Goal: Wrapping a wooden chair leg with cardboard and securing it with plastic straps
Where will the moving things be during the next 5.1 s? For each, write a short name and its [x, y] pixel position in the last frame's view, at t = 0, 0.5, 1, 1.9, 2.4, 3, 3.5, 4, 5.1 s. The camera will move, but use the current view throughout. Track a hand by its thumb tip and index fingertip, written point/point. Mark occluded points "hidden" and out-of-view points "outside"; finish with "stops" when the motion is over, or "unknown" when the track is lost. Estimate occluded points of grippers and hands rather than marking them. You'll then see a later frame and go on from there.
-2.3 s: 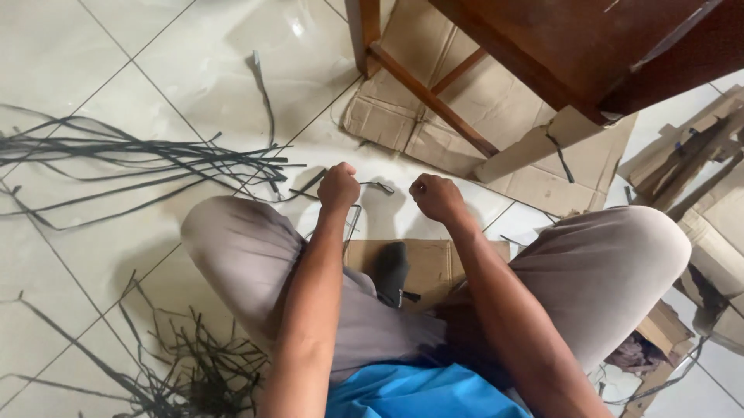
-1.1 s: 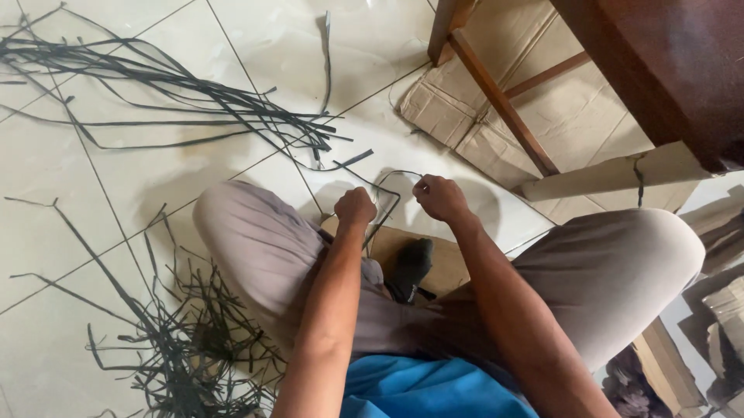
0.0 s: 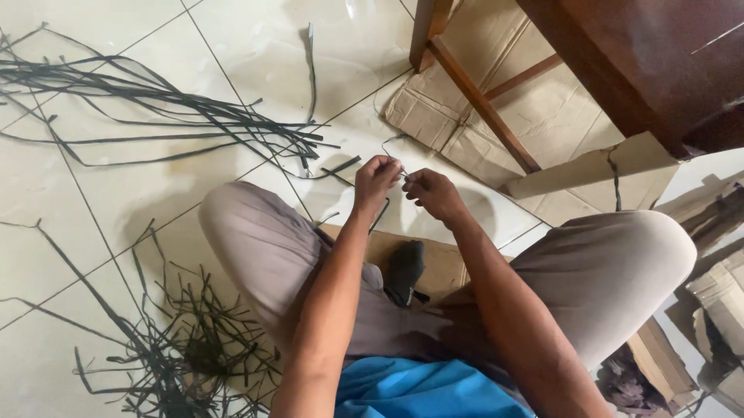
short thin black plastic strap: [401, 173] [428, 161] [532, 184] [563, 178] [552, 189] [539, 187] [548, 183] [542, 187] [545, 169]
left hand: [399, 164]/[399, 166] [410, 141]/[410, 141] [522, 156]/[523, 144] [576, 125]/[591, 130] [543, 161]/[542, 160] [538, 176]/[534, 181] [552, 183]/[548, 187] [547, 185]/[544, 184] [542, 177]/[538, 180]
right hand: [410, 186]/[408, 180] [440, 174]/[443, 182] [556, 200]/[554, 205] [573, 175]/[567, 182] [572, 177]/[564, 169] [557, 191]/[552, 193] [542, 198]/[538, 200] [556, 195]/[556, 187] [550, 185]/[548, 173]

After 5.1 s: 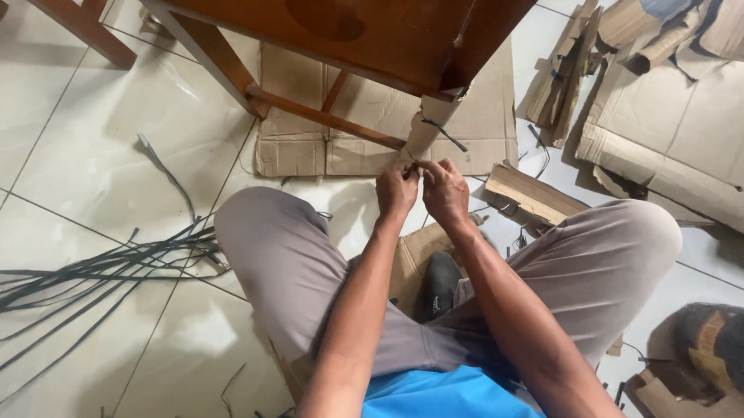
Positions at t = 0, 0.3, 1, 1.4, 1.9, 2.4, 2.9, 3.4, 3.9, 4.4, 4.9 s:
right hand: [426, 174]/[417, 165] [427, 172]/[416, 165] [424, 168]/[425, 168] [426, 171]/[427, 164] [426, 173]/[422, 170] [434, 171]/[435, 170] [437, 156]/[436, 158] [433, 163]/[433, 160] [429, 168]/[430, 165] [438, 162]/[435, 162] [424, 166]/[426, 163]

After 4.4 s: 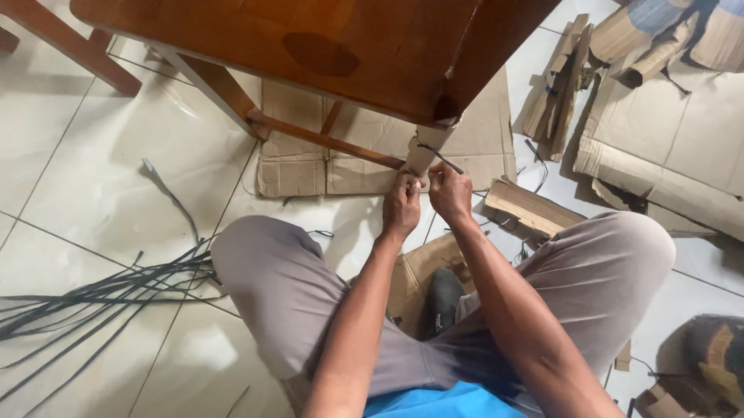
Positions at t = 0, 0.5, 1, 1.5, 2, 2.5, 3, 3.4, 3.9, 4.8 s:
left hand: [416, 183]/[421, 185] [403, 180]/[405, 183] [414, 185]/[418, 188] [420, 184]/[421, 185] [414, 177]/[413, 178] [410, 176]/[409, 181] [411, 175]/[408, 179] stops
right hand: [432, 175]/[430, 175] [419, 180]/[421, 177] [417, 180]/[419, 170] [418, 177]/[421, 171] [420, 181]/[418, 174] [417, 183]/[415, 175] [418, 181]/[421, 175] [418, 178]/[420, 173] [417, 174]/[420, 170] [411, 179]/[410, 172]

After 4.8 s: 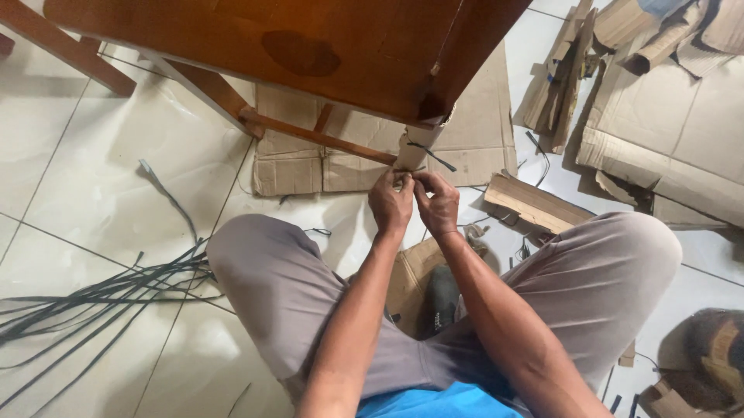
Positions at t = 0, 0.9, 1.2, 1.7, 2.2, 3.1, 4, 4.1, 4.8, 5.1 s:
right hand: [412, 181]/[411, 175] [414, 182]/[415, 177] [411, 184]/[413, 178] [411, 185]/[412, 178] [410, 181]/[410, 176] [414, 190]/[413, 176] [403, 178]/[415, 171] [395, 180]/[414, 176] [405, 173]/[412, 176] [410, 186]/[418, 187]

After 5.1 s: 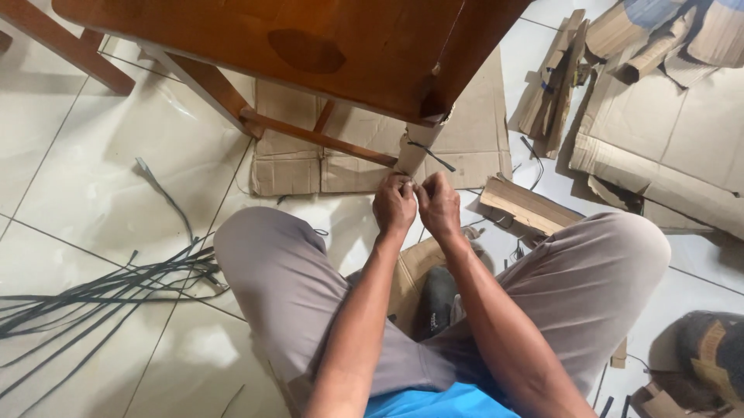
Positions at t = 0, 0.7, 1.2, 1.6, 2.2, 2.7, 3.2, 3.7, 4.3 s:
right hand: [415, 186]/[422, 187] [430, 169]/[430, 168] [430, 171]/[429, 170] [421, 184]/[417, 175] [412, 181]/[411, 177] [414, 184]/[412, 178] [416, 182]/[419, 177] [418, 178]/[418, 174] [413, 181]/[410, 177]

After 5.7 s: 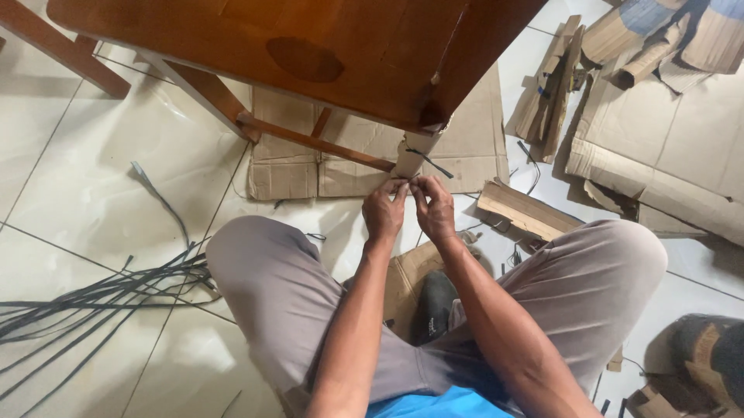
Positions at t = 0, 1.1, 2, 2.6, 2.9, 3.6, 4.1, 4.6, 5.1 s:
left hand: [407, 186]/[405, 185] [399, 184]/[399, 185] [400, 204]/[393, 188] [397, 207]/[394, 188] [393, 213]/[390, 200] [366, 204]/[366, 200] [361, 203]/[362, 199] [343, 221]/[343, 215] [329, 251]/[331, 251]
right hand: [410, 186]/[410, 184] [422, 187]/[425, 187] [423, 195]/[421, 179] [409, 206]/[413, 188] [401, 217]/[401, 209] [394, 236]/[398, 237] [386, 221]/[391, 223] [357, 224]/[355, 224] [345, 252]/[344, 250]

